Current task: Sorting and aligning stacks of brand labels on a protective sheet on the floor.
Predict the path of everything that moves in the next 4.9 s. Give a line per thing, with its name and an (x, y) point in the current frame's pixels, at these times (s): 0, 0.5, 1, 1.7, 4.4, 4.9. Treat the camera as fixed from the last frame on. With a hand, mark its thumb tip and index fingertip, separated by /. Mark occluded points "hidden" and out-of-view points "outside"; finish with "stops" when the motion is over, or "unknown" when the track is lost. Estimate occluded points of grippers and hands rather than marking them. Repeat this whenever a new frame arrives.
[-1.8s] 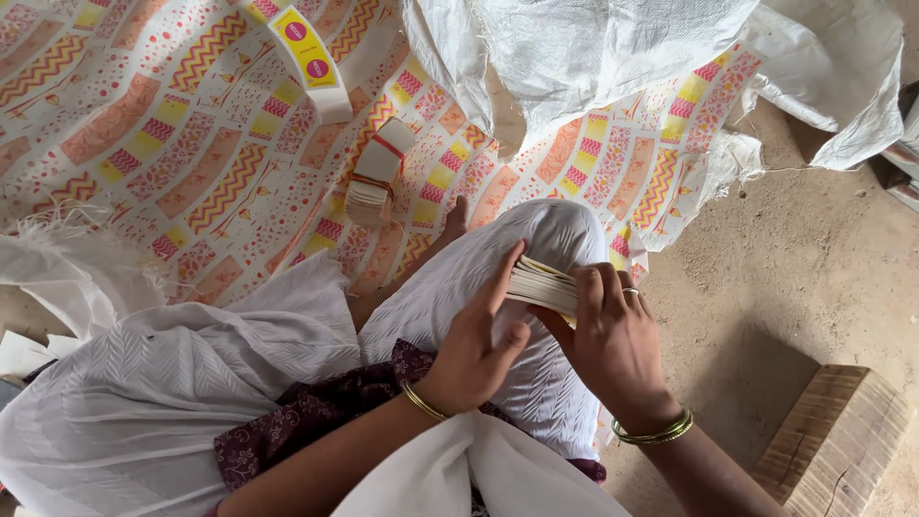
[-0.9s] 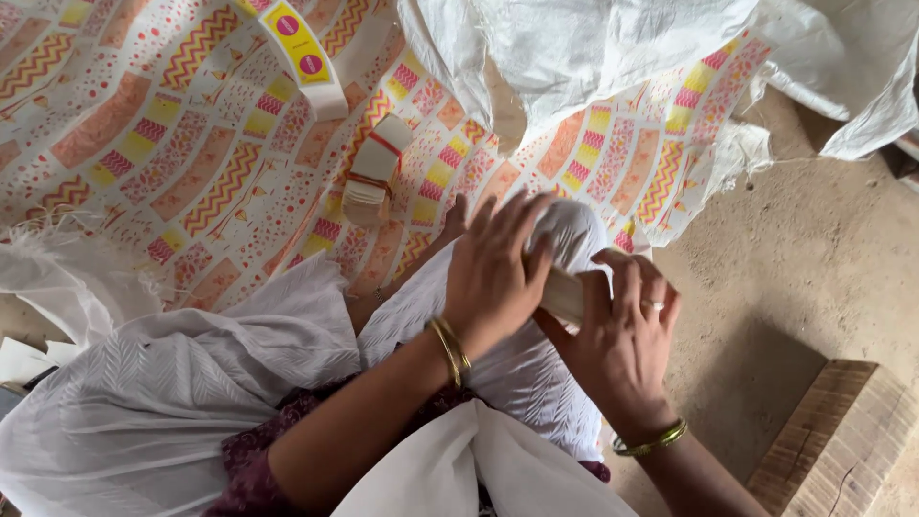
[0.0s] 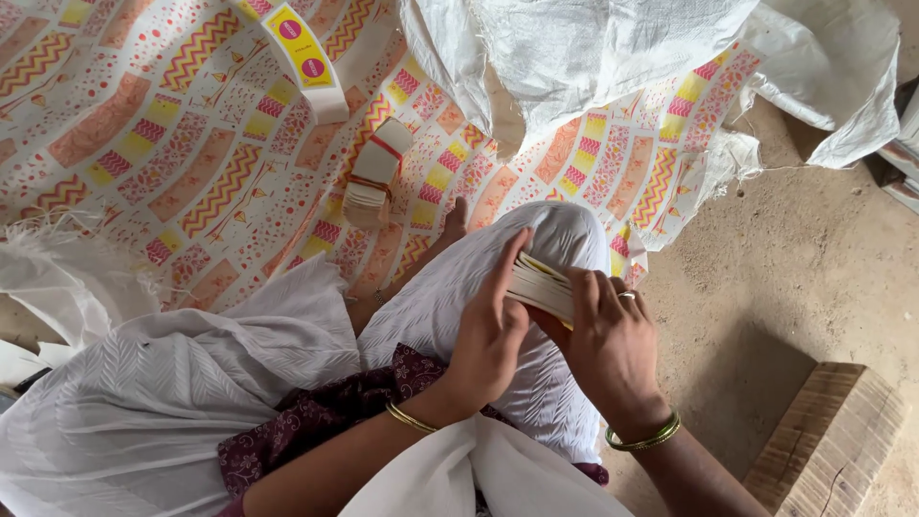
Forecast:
thick stack of yellow labels: (550, 290) (545, 293) (566, 293) (550, 285) (269, 463) (365, 345)
left hand: (510, 300)/(512, 244) (513, 297)/(535, 256) (520, 296)/(536, 268) (523, 290)/(537, 257) (220, 464)/(206, 413) (187, 391)/(160, 377)
right hand: (535, 313)/(573, 280) (537, 311)/(575, 283) (561, 315)/(599, 285) (555, 301)/(571, 272) unknown

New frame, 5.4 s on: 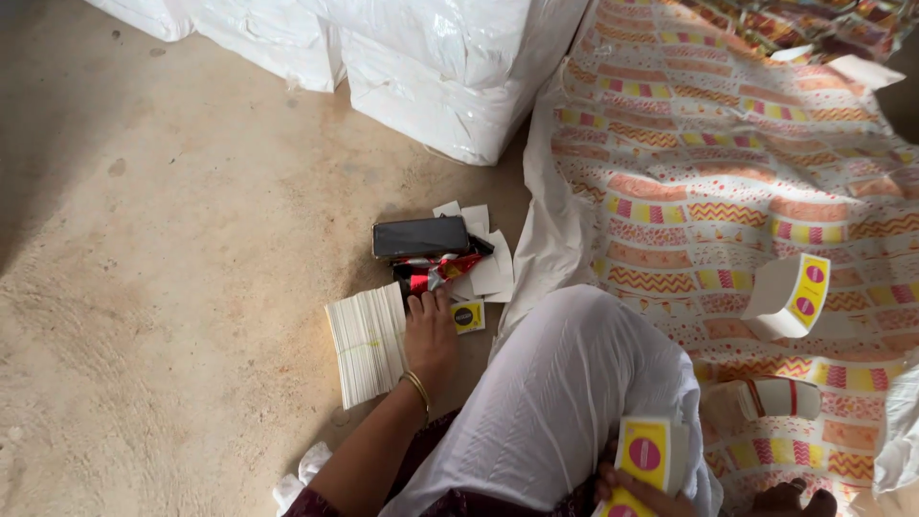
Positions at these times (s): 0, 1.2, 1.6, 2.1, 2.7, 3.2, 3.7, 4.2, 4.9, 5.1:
thick stack of yellow labels: (640, 467) outside outside (641, 508) (637, 510) (638, 512) (643, 515) outside outside outside
black smartphone: (419, 237) (419, 237) (419, 237) (403, 247) (363, 228) stops
red snack wrapper: (439, 270) (439, 270) (441, 268) (443, 267) (391, 272) stops
single yellow Nescafe label: (457, 319) outside outside outside outside outside outside outside hidden hidden
bunch of loose Nescafe labels: (480, 254) (480, 254) (480, 254) (480, 254) (458, 268) (442, 262) (450, 241) (596, 423) (639, 439) (639, 439)
left hand: (443, 321)/(438, 286) outside (492, 297)/(483, 274) (423, 285)/(429, 243) (469, 297)/(435, 245) (437, 281)/(435, 235) (426, 258)/(415, 251) (580, 401)/(582, 378) outside outside
right hand: (624, 499)/(617, 475) (672, 512)/(624, 471) (627, 507)/(619, 466) (623, 511)/(619, 464) (615, 513)/(609, 464) outside/(611, 468) outside/(612, 467) (688, 510)/(672, 468) outside/(672, 491) outside

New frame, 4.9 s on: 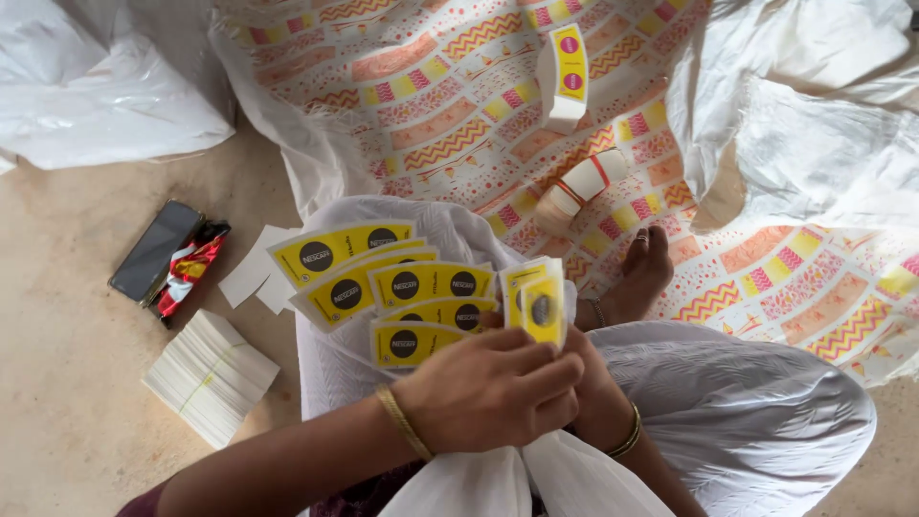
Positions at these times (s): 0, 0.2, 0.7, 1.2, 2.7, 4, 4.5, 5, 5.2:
thick stack of yellow labels: (534, 316) (550, 329) (556, 348) (548, 347) (540, 346) (499, 392) (537, 342) (545, 342) (543, 354)
bunch of loose Nescafe labels: (395, 292) (395, 292) (395, 292) (416, 311) (438, 326) (422, 302) (434, 316) stops
left hand: (551, 400)/(554, 393) (552, 419)/(551, 410) (456, 294)/(470, 276) (436, 325)/(422, 264) (432, 353)/(446, 316) (483, 372)/(498, 301) (415, 305)/(395, 234) (422, 303)/(445, 300) (485, 361)/(516, 356)
right hand: (538, 315)/(499, 309) (560, 326)/(517, 331) (576, 326)/(537, 314) (555, 320)/(534, 318) (530, 328)/(520, 329) (502, 422)/(477, 384) (548, 336)/(518, 324) (607, 339)/(520, 311) (592, 345)/(524, 330)

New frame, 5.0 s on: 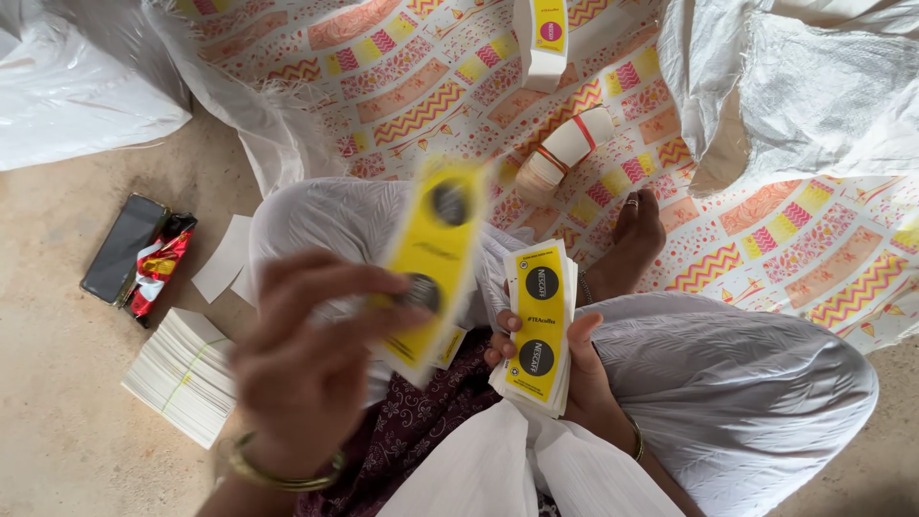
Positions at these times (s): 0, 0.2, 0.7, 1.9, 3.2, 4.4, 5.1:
thick stack of yellow labels: (538, 326) (540, 335) (538, 320) (522, 331) (476, 360) (580, 274) (474, 320)
white-backed Nescafe label: hidden hidden hidden hidden (205, 260) (242, 221) (423, 341)
left hand: (391, 306)/(414, 303) (472, 356)/(502, 351) (499, 372)/(529, 354) (468, 319)/(478, 305) (448, 305)/(459, 276) (262, 261)/(210, 220) (423, 316)/(439, 280)
right hand: (604, 319)/(511, 295) (591, 323)/(519, 311) (579, 324)/(508, 298) (531, 331)/(496, 316) (491, 375)/(467, 353) (667, 217)/(645, 200) (508, 293)/(473, 293)

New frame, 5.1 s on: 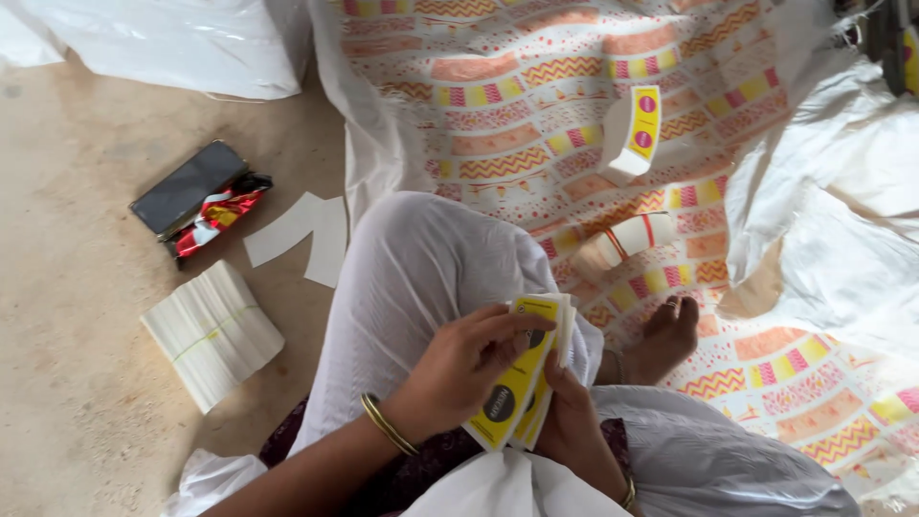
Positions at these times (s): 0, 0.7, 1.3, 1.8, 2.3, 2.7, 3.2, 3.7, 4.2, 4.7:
thick stack of yellow labels: (534, 371) (536, 375) (547, 367) (551, 365) (547, 356) (559, 355) (561, 356) (556, 349) stops
white-backed Nescafe label: (510, 376) (533, 375) (542, 368) (548, 365) hidden hidden hidden hidden hidden hidden
white-backed Nescafe label: (327, 243) (343, 242) (351, 241) (378, 204) (549, 350) (559, 354) (561, 356) (556, 349) stops
white-backed Nescafe label: (283, 230) (283, 230) (283, 230) (283, 230) (283, 230) (332, 231) (335, 228) (331, 223) (327, 223) (422, 287)
left hand: (517, 353)/(548, 329) (400, 226)/(403, 210) (347, 227)/(360, 171) (356, 225)/(370, 196) (509, 419)/(542, 385) (338, 248)/(319, 206) (317, 251)/(310, 201) (318, 248)/(306, 228) (314, 242)/(311, 214) (429, 285)/(444, 244)
right hand: (557, 356)/(521, 341) (530, 384)/(520, 356) (540, 381)/(530, 336) (559, 367)/(533, 335) (564, 359)/(523, 348) (558, 354)/(542, 329) (557, 357)/(549, 325) (550, 349)/(543, 316) (546, 346)/(540, 316) (562, 341)/(538, 320)

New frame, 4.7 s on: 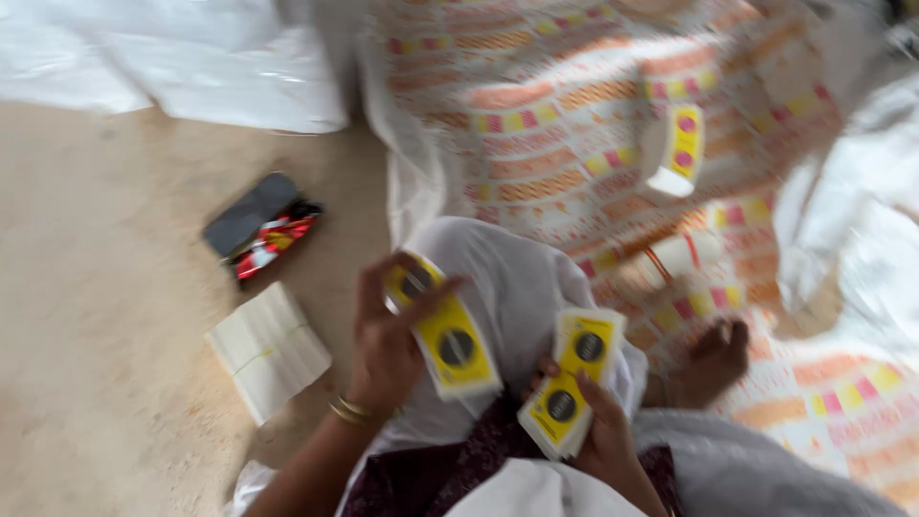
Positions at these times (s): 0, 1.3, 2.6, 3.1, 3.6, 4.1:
thick stack of yellow labels: (574, 381) (451, 319) (445, 291) (474, 297) (453, 302) (443, 294)
left hand: (447, 321)/(460, 282) (456, 344)/(445, 297) (410, 317)/(380, 234) (434, 308)/(441, 266) (443, 324)/(436, 283) (433, 312)/(441, 279)
right hand: (583, 375)/(558, 353) (476, 340)/(475, 288) (471, 313)/(472, 265) (563, 297)/(560, 247) (454, 322)/(485, 285) (455, 322)/(473, 280)

